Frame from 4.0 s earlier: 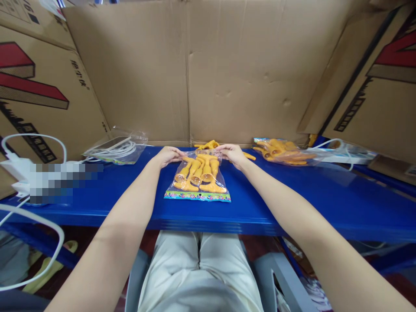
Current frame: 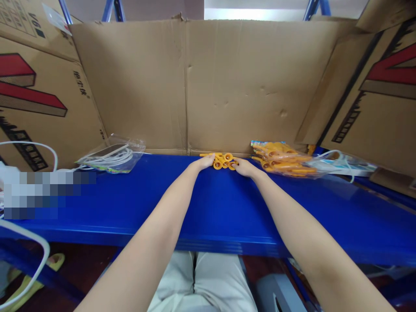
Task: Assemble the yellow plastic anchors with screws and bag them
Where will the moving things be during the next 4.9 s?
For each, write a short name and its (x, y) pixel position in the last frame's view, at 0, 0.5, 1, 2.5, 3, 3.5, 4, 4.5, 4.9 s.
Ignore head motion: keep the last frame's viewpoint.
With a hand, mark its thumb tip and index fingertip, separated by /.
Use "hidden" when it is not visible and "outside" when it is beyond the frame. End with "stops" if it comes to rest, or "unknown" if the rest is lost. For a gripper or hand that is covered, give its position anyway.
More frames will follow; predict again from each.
clear bag with colorful header: (116, 155) (116, 155) hidden (187, 162) (184, 164) (179, 164) (177, 165) (174, 165) (171, 165)
yellow plastic anchor: hidden hidden hidden hidden (234, 157) (237, 151) (216, 151) (201, 170) (209, 166)

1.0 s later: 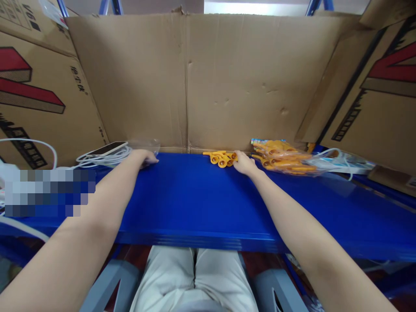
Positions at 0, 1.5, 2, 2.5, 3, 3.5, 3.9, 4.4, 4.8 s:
clear bag with colorful header: hidden (188, 160) (185, 161) (180, 162) (178, 163) (175, 163) (172, 162) (168, 165) (166, 164)
yellow plastic anchor: hidden hidden (234, 155) (238, 148) (217, 149) (202, 168) (209, 164) (206, 168) (209, 171)
right hand: (235, 161)/(233, 153) (234, 160)/(231, 160) (239, 153)/(233, 152) (242, 149)/(242, 145) (223, 144)/(224, 147) (211, 173)/(206, 170) (217, 168)/(217, 167) (217, 173)/(215, 170) (216, 176)/(218, 174)

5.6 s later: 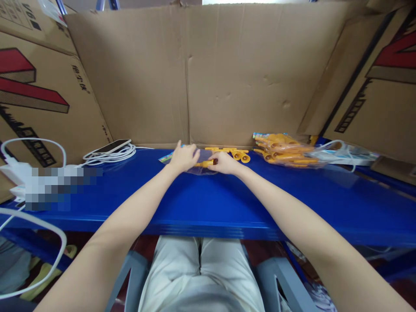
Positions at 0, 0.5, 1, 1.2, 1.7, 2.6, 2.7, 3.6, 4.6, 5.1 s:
clear bag with colorful header: (189, 161) (198, 159) (199, 161) (194, 163) (199, 157) (204, 161) (204, 161) (205, 161) (202, 163) (198, 162)
yellow plastic anchor: (204, 164) (200, 159) (200, 162) (195, 164) (199, 156) (193, 159) (193, 159) (192, 164) (187, 167) (182, 165)
left hand: (198, 152)/(195, 154) (172, 145)/(175, 150) (172, 143)/(179, 149) (174, 145)/(179, 149) (177, 154)/(178, 156) (182, 157)/(182, 158) (182, 158)/(182, 158) (183, 159)/(182, 161) (183, 158)/(176, 151) (181, 162)/(176, 155)
right hand: (210, 166)/(207, 166) (208, 163)/(209, 165) (205, 166)/(209, 167) (203, 167)/(204, 165) (205, 160)/(207, 159) (202, 164)/(199, 161) (202, 164)/(200, 162) (204, 168)/(199, 163) (202, 173)/(196, 169) (229, 150)/(226, 151)

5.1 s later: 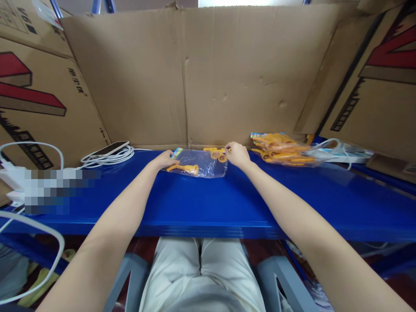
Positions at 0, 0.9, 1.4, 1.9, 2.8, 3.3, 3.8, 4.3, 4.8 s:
clear bag with colorful header: (196, 163) (188, 160) (188, 161) (190, 162) (201, 166) (201, 167) (201, 167) (201, 166) (188, 162)
yellow plastic anchor: (242, 157) (242, 155) (225, 143) (208, 161) (203, 163) (203, 161) (202, 160) (200, 159) (183, 157)
left hand: (179, 163)/(174, 157) (170, 164)/(176, 156) (170, 164)/(178, 156) (174, 163)/(182, 157) (195, 159)/(195, 157) (195, 160)/(194, 156) (195, 161)/(192, 156) (194, 161)/(192, 157) (180, 158)/(178, 155)
right hand: (227, 150)/(224, 151) (244, 161)/(248, 156) (231, 149)/(233, 147) (211, 163)/(212, 165) (204, 165)/(203, 162) (207, 161)/(208, 162) (204, 162)/(205, 161) (205, 167)/(203, 164) (236, 144)/(236, 137)

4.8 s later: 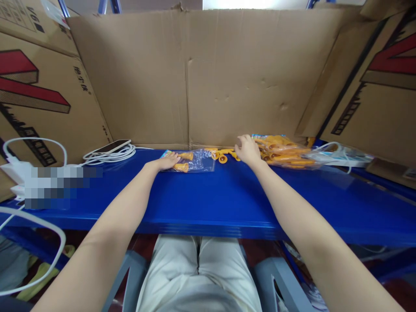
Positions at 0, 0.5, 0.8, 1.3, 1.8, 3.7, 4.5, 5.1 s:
yellow plastic anchor: (234, 154) (236, 153) (242, 146) (234, 158) (238, 160) (208, 162) (200, 160) (197, 159)
right hand: (237, 145)/(237, 138) (237, 158)/(239, 152) (240, 150)/(243, 145) (234, 160)/(231, 156) (233, 162)/(238, 159) (213, 165)/(214, 163) (208, 163)/(207, 159) (207, 160)/(206, 160)

